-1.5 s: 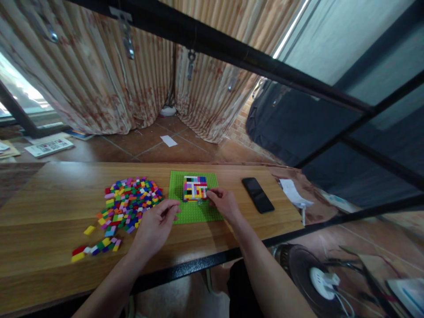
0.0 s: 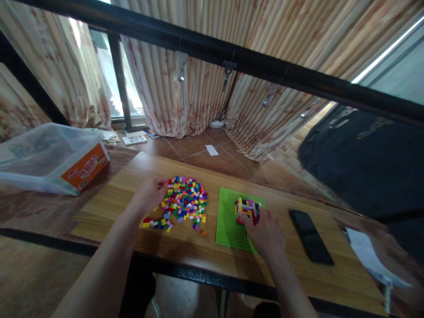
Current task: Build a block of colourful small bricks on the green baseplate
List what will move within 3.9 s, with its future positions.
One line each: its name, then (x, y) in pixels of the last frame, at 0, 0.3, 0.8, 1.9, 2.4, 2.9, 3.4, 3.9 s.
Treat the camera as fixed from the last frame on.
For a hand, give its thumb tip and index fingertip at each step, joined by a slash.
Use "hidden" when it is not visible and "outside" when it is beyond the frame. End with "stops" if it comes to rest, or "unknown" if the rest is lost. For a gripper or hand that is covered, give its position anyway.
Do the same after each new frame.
small orange brick: (204, 233) (204, 233) hidden (215, 215) (256, 199) hidden hidden hidden
left hand: (168, 187)/(171, 190) (170, 191)/(173, 192) (176, 192)/(178, 197) (179, 186)/(181, 185) stops
right hand: (243, 212)/(257, 208) (220, 216)/(219, 209) (198, 217)/(193, 211) (217, 217)/(214, 218) (256, 200)/(254, 198) (244, 197)/(239, 195) stops

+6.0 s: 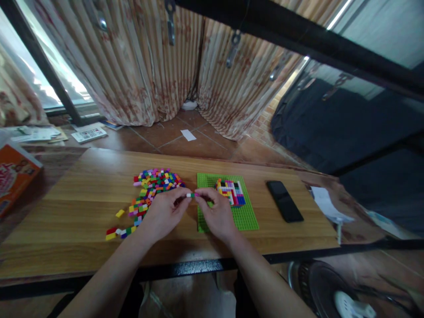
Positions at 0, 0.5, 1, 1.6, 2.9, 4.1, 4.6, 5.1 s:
green baseplate with brick block: (226, 203) (226, 203) (226, 203) (226, 203) (226, 203) (224, 204) (211, 221) (214, 221)
small green brick: (193, 195) (195, 193) (195, 194) (195, 195) (195, 196) (195, 196) (192, 193) (207, 194)
small white brick: (189, 195) (191, 194) (191, 194) (191, 196) (192, 196) (192, 196) (188, 193) (203, 194)
left hand: (191, 199)/(195, 201) (193, 197)/(194, 199) (194, 197)/(194, 199) (194, 198)/(194, 200) (194, 199)/(196, 201) (194, 199)/(195, 200) (191, 197)/(192, 196) (204, 197)/(206, 195)
right hand: (196, 197)/(192, 194) (201, 192)/(197, 192) (229, 180)/(223, 180) (223, 180)/(216, 180) (224, 179)/(218, 176) (232, 175)/(226, 173) (217, 195)/(212, 192) (208, 195)/(204, 195)

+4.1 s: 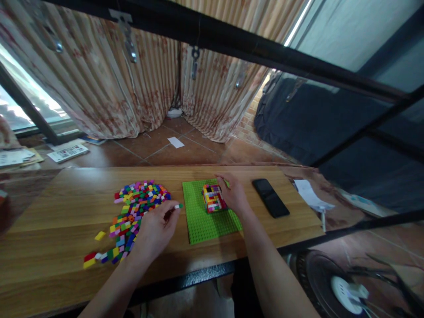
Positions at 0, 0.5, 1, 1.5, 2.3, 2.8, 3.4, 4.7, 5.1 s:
green baseplate with brick block: (211, 210) (199, 229) stops
small green brick: (180, 206) (177, 204) (191, 202) (207, 194) (197, 201) (197, 201) hidden hidden hidden
small white brick: (177, 207) (173, 204) (187, 203) (180, 200) (188, 204) (188, 203) (184, 201) (203, 200) (202, 201)
left hand: (179, 209)/(180, 210) (176, 208)/(178, 206) (189, 207)/(191, 204) (182, 203)/(183, 201) (189, 206)/(193, 203) (189, 206)/(194, 204) (186, 202)/(190, 200) (151, 198)/(149, 197) (155, 197)/(152, 198)
right hand: (217, 179)/(211, 179) (204, 202)/(198, 199) (193, 204)/(188, 204) (208, 195)/(203, 196) (200, 201)/(196, 203) (200, 201)/(195, 205) (199, 201)/(193, 197) (205, 199)/(200, 201) (204, 201)/(199, 204)

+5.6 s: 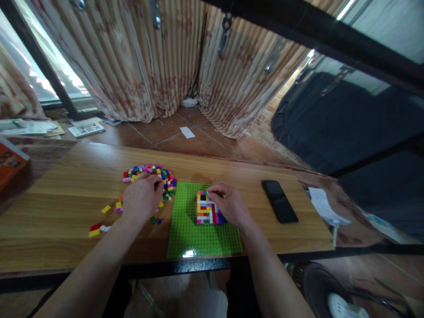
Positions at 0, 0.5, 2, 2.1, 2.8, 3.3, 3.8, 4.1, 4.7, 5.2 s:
small orange brick: hidden hidden (188, 192) (188, 192) (186, 190) (186, 192) (189, 192) (191, 193) (192, 197) (217, 185)
left hand: (161, 181)/(160, 184) (170, 178)/(170, 180) (190, 193)/(191, 193) (190, 193)/(190, 193) (188, 192)/(188, 192) (188, 193)/(189, 194) (190, 193)/(193, 193) (191, 195)/(195, 192) (192, 197)/(198, 197) (154, 180)/(156, 173)
right hand: (208, 193)/(204, 195) (208, 194)/(205, 191) (216, 185)/(210, 180) (216, 185)/(211, 181) (209, 195)/(210, 193) (208, 195)/(209, 193) (208, 196)/(209, 192) (210, 189)/(206, 188) (195, 200)/(192, 200) (217, 187)/(212, 184)

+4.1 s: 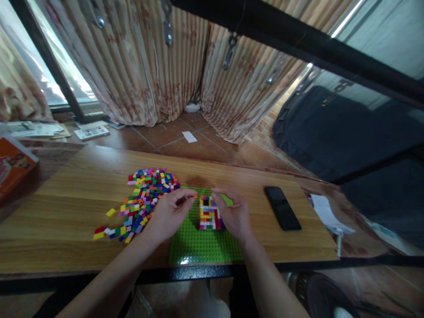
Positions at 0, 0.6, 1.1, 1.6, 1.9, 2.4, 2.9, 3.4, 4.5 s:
small orange brick: (195, 198) (196, 202) (220, 191) (216, 197) (216, 197) (215, 197) (215, 197) (214, 198) hidden
small dark green brick: hidden hidden hidden hidden hidden hidden (168, 182) (177, 185) (222, 195)
left hand: (195, 200)/(199, 197) (196, 202)/(202, 202) (158, 184)/(161, 177) (155, 184)/(158, 184) (153, 184)/(157, 185) (159, 181)/(163, 179) (171, 186)/(171, 182) (180, 189)/(178, 181) (194, 198)/(195, 195)
right hand: (214, 195)/(210, 193) (199, 205)/(196, 205) (221, 193)/(215, 189) (219, 198)/(213, 197) (218, 198)/(213, 196) (218, 198)/(213, 197) (214, 200)/(214, 197) (214, 200)/(212, 197) (225, 196)/(220, 194)

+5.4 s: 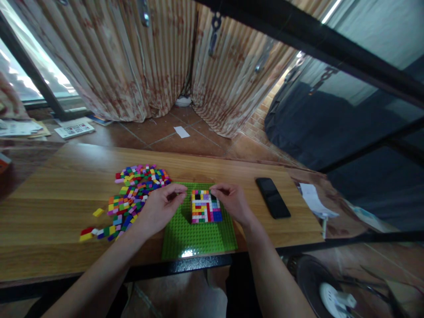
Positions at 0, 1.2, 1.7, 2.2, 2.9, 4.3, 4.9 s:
left hand: (187, 195)/(189, 194) (153, 179)/(158, 172) (150, 180)/(155, 178) (158, 178)/(163, 175) (160, 180)/(166, 176) (189, 195)/(190, 189) (188, 195)/(190, 190)
right hand: (211, 191)/(208, 193) (216, 184)/(212, 189) (214, 186)/(209, 191) (212, 187)/(208, 192) (219, 182)/(215, 182) (220, 196)/(215, 196) (219, 188)/(210, 182)

